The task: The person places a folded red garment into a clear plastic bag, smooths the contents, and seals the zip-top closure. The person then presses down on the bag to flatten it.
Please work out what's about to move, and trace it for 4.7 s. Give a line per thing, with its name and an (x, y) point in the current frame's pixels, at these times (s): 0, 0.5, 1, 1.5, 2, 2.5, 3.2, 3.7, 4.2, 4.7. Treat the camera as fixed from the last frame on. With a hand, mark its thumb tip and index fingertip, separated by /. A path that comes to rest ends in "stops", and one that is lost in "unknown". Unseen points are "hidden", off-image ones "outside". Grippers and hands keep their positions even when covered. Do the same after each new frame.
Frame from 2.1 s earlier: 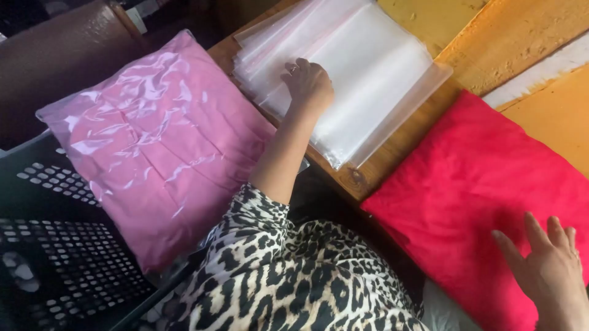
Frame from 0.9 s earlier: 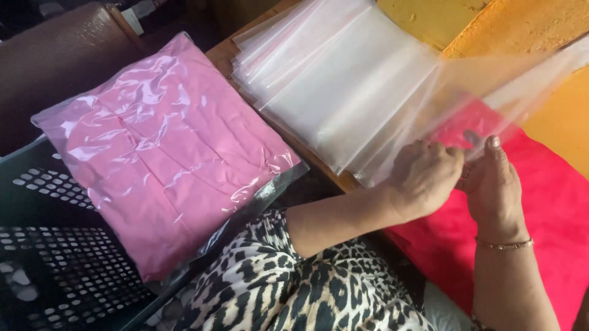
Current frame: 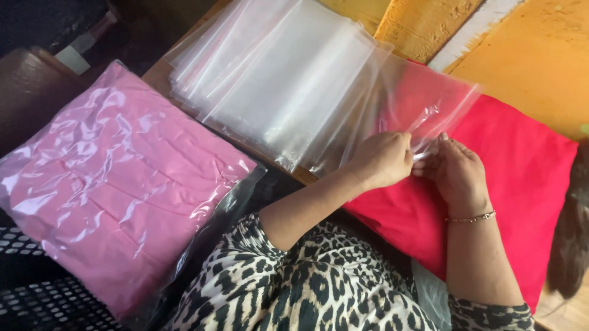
red fabric cushion: (458, 179) (458, 179) (458, 179) (457, 182) (462, 221) (556, 209) (526, 221) (529, 217) (487, 174) (511, 171)
clear plastic zip-top bag: (400, 115) (397, 128) (403, 125) (399, 119) (386, 105) (395, 110) (388, 120) (399, 110) (399, 109) (419, 114)
left hand: (409, 149)/(404, 152) (415, 150)/(413, 137) (430, 169)/(432, 165) (431, 168)/(439, 140) (408, 156)/(433, 116) (412, 141)/(442, 108) (417, 135)/(423, 132) (441, 137)/(461, 121) (443, 168)/(465, 148) (493, 182)/(474, 163)
right hand: (441, 136)/(425, 148) (428, 151)/(423, 151) (487, 144)/(489, 135) (476, 135)/(499, 111) (409, 261)/(466, 212) (587, 249)/outside (540, 215)/(511, 195) (528, 194)/(482, 180) (475, 181)/(503, 118) (523, 159)/(508, 138)

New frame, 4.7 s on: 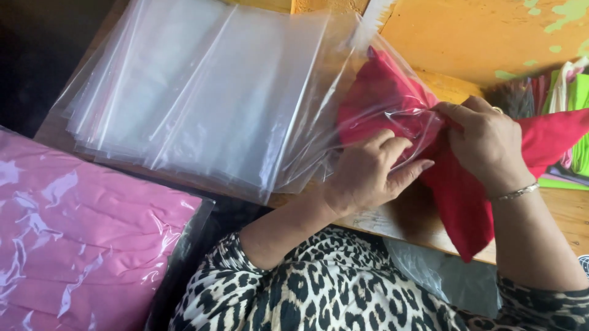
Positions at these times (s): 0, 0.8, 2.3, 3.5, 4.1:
red fabric cushion: (446, 138) (508, 162) (485, 151) (426, 157) (413, 144)
clear plastic zip-top bag: (350, 106) (404, 119) (431, 93) (388, 131) (388, 138)
left hand: (429, 169)/(409, 149) (320, 120)/(300, 100) (395, 168)/(407, 168) (484, 204)/(495, 139) (492, 222)/(496, 158)
right hand: (453, 125)/(437, 107) (545, 152)/(523, 142) (521, 136)/(534, 143) (491, 208)/(486, 203) (489, 189)/(506, 173)

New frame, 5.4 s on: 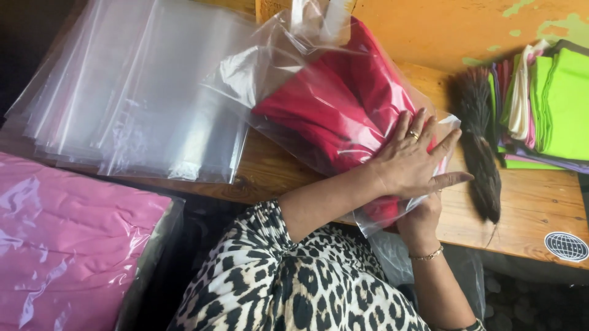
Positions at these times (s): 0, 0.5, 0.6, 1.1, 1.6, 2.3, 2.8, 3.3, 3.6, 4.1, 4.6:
red fabric cushion: (354, 120) (389, 148) (373, 150) (352, 105) (340, 95) (352, 119) (346, 108) (360, 149) (358, 137) (348, 133) (344, 136)
clear plastic zip-top bag: (341, 110) (384, 143) (373, 141) (361, 119) (350, 117) (352, 119) (351, 111) (373, 146) (364, 140) (354, 141) (354, 143)
left hand: (468, 179)/(459, 129) (481, 168)/(489, 110) (451, 161)/(447, 115) (456, 185)/(448, 135) (440, 140)/(427, 100) (386, 105)/(385, 80) (367, 96)/(354, 56) (398, 144)/(371, 102) (386, 116)/(369, 69) (379, 106)/(367, 65) (373, 104)/(357, 73)
right hand: (403, 191)/(410, 193) (447, 227)/(482, 199) (389, 247)/(419, 194) (372, 212)/(390, 163) (359, 192)/(360, 161) (391, 206)/(397, 157) (395, 164)/(406, 121) (423, 152)/(432, 125) (384, 144)/(390, 111) (358, 137)/(365, 94) (347, 147)/(350, 112)

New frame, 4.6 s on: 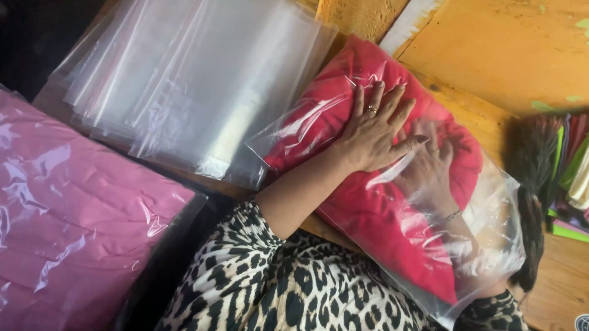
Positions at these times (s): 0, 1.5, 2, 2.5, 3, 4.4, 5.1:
red fabric cushion: (382, 161) (396, 171) (403, 143) (394, 153) (387, 159) (400, 173) (405, 176)
clear plastic zip-top bag: (391, 170) (405, 181) (411, 170) (403, 171) (395, 174) (409, 177) (424, 182)
left hand: (426, 140)/(415, 98) (402, 156)/(397, 112) (423, 159)/(423, 112) (414, 149)/(410, 108) (413, 161)/(411, 111) (416, 141)/(411, 113) (416, 139)/(423, 95)
right hand: (381, 170)/(393, 135) (411, 236)/(427, 200) (390, 220)/(403, 196) (348, 227)/(356, 183) (424, 227)/(454, 179) (452, 160)/(458, 136) unknown

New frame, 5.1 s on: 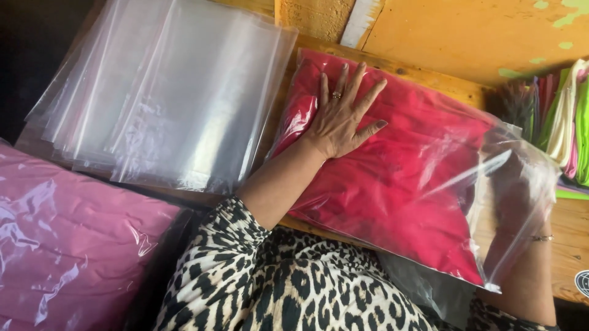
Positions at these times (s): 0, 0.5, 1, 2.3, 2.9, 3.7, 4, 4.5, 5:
left hand: (385, 123)/(385, 80) (390, 139)/(389, 95) (383, 122)/(383, 92) (381, 133)/(384, 98) (385, 165)/(388, 124) (383, 162)/(379, 132) (415, 97)/(402, 70) (389, 102)/(379, 66) (382, 120)/(373, 87)

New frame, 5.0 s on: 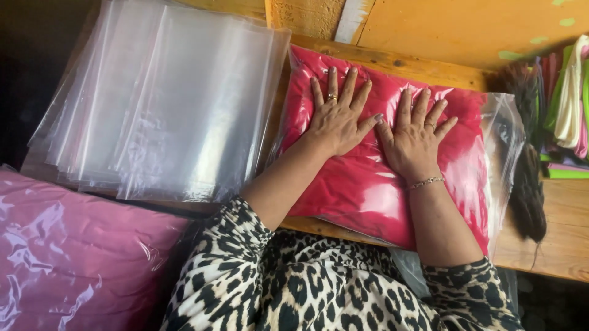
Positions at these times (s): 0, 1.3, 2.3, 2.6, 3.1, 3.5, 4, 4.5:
red fabric cushion: (382, 152) (383, 149) (384, 150) (381, 152) (383, 147) (381, 148) (376, 163) (381, 164)
clear plastic zip-top bag: (394, 154) (396, 151) (397, 153) (394, 156) (395, 150) (393, 152) (389, 166) (392, 167)
left hand: (380, 115)/(368, 81) (381, 114)/(368, 80) (381, 122)/(368, 83) (383, 110)/(368, 73) (381, 115)/(368, 76) (379, 115)/(365, 79) (385, 113)/(362, 78) (432, 120)/(417, 72)
right hand: (376, 118)/(407, 91) (377, 117)/(407, 90) (376, 123)/(406, 95) (377, 111)/(405, 83) (377, 116)/(406, 87) (377, 115)/(404, 86) (397, 131)/(429, 92) (439, 109)/(474, 83)

